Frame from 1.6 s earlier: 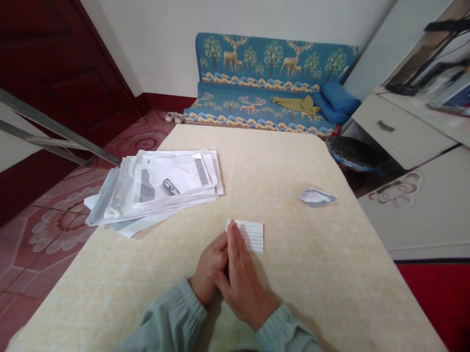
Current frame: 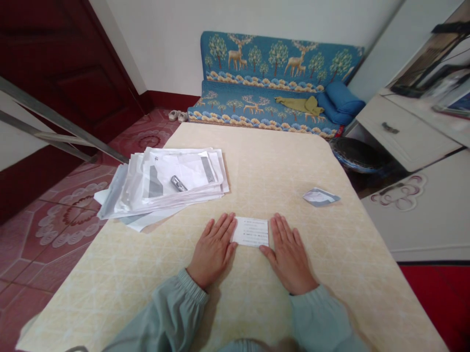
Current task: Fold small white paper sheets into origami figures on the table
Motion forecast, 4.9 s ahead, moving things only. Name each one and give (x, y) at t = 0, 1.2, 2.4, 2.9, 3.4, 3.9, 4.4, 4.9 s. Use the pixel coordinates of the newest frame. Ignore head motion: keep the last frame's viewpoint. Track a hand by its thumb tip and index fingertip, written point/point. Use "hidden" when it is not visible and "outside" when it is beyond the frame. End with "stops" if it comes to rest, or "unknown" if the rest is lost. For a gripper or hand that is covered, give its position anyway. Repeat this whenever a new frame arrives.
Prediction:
small white printed paper sheet: (250, 232) (251, 223) (253, 222) (254, 223) (254, 222) (252, 222) (248, 228) (247, 229)
left hand: (234, 243)/(239, 221) (248, 205)/(247, 209) (257, 214)/(256, 209) (259, 218)/(256, 210) (258, 218)/(255, 210) (232, 208)/(228, 198) (226, 218)/(232, 208) (237, 219)/(234, 213)
right hand: (264, 243)/(272, 219) (258, 206)/(256, 209) (257, 209)/(256, 212) (262, 209)/(258, 214) (262, 209)/(258, 214) (274, 210)/(277, 219) (260, 219)/(259, 216) (254, 214)/(255, 217)

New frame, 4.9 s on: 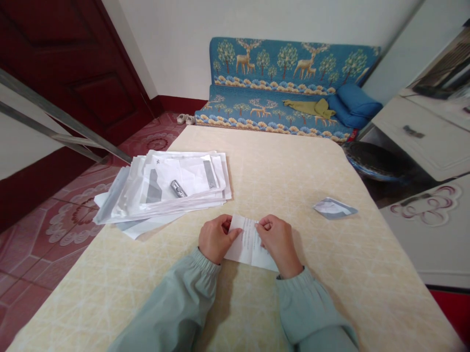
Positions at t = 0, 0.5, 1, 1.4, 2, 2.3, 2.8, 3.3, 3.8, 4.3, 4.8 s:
small white printed paper sheet: (250, 242) (252, 245) (254, 247) (254, 248) (254, 246) (255, 246) (255, 246) (256, 246) (257, 247) stops
left hand: (239, 229)/(236, 223) (238, 231)/(242, 227) (240, 237)/(248, 236) (245, 237)/(248, 239) (246, 239)/(249, 242) (246, 240)/(249, 243) (249, 238)/(251, 239) (250, 240)/(257, 229) (247, 241)/(258, 228) (251, 247)/(261, 237) (252, 248)/(260, 236)
right hand: (259, 225)/(259, 228) (259, 224)/(259, 227) (258, 223)/(259, 227) (258, 224)/(259, 227) (258, 223)/(258, 227) (259, 224)/(259, 227) (259, 223)/(259, 227) (259, 223)/(259, 226) (259, 222)/(259, 226) (268, 234)/(280, 221) (269, 232)/(267, 230)

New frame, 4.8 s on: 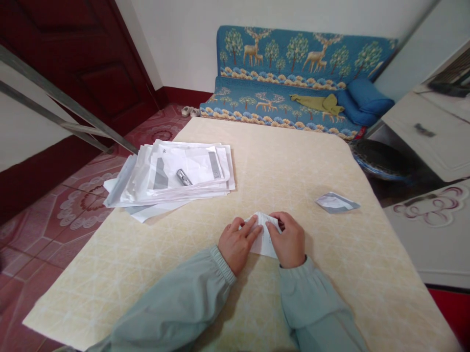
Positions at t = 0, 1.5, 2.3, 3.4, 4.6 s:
left hand: (253, 236)/(262, 226) (249, 246)/(260, 234) (248, 246)/(258, 236) (245, 220)/(244, 210) (252, 225)/(256, 216)
right hand: (270, 222)/(269, 220) (269, 241)/(257, 233) (266, 223)/(258, 217) (263, 221)/(258, 217) (266, 219)/(262, 217)

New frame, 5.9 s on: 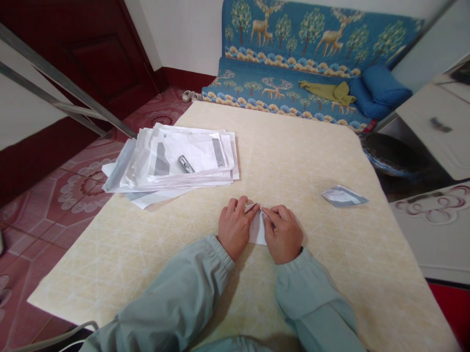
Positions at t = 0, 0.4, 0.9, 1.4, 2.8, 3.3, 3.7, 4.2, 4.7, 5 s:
left hand: (253, 216)/(260, 205) (254, 216)/(259, 206) (247, 219)/(256, 221) (250, 224)/(258, 223) (247, 219)/(251, 212) (247, 214)/(248, 212) (254, 220)/(252, 213) (250, 216)/(252, 217) (254, 225)/(253, 225) (250, 225)/(249, 229)
right hand: (266, 215)/(260, 209) (264, 217)/(258, 211) (266, 218)/(258, 211) (261, 229)/(259, 211) (276, 217)/(268, 211) (267, 221)/(259, 210) stops

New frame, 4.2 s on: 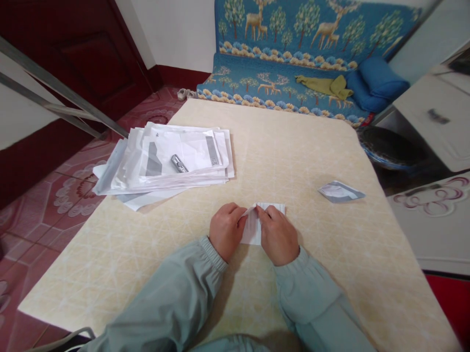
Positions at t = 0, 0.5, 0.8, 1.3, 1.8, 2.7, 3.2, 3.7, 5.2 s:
left hand: (245, 214)/(248, 215) (250, 224)/(249, 223) (246, 224)/(245, 228) (245, 216)/(250, 218) (245, 223)/(252, 225) (252, 222)/(248, 226) (248, 222)/(256, 211) (249, 224)/(259, 216) (250, 229)/(257, 228)
right hand: (264, 219)/(255, 206) (263, 218)/(255, 206) (263, 218)/(255, 207) (260, 220)/(255, 207) (261, 220)/(256, 207) (262, 221)/(256, 207) (272, 211)/(278, 199) (275, 222)/(263, 220) (265, 210)/(259, 208)

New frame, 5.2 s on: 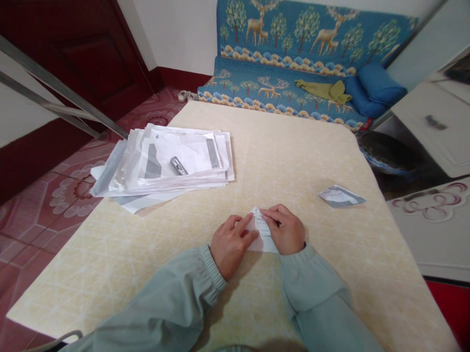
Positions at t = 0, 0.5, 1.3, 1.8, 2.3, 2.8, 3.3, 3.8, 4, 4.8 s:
left hand: (250, 233)/(257, 233) (251, 234)/(257, 233) (256, 239)/(259, 233) (256, 239)/(259, 234) (256, 238)/(259, 235) (253, 241)/(259, 235) (241, 241)/(255, 237) (251, 254)/(252, 237) (250, 250)/(252, 237) (240, 234)/(247, 232)
right hand: (266, 214)/(259, 212) (265, 214)/(261, 212) (264, 214)/(259, 214) (255, 203)/(262, 205) (256, 201)/(259, 201) (277, 258)/(284, 227) (270, 237)/(257, 230) (263, 251)/(259, 233) (263, 248)/(258, 233) (274, 236)/(267, 236)

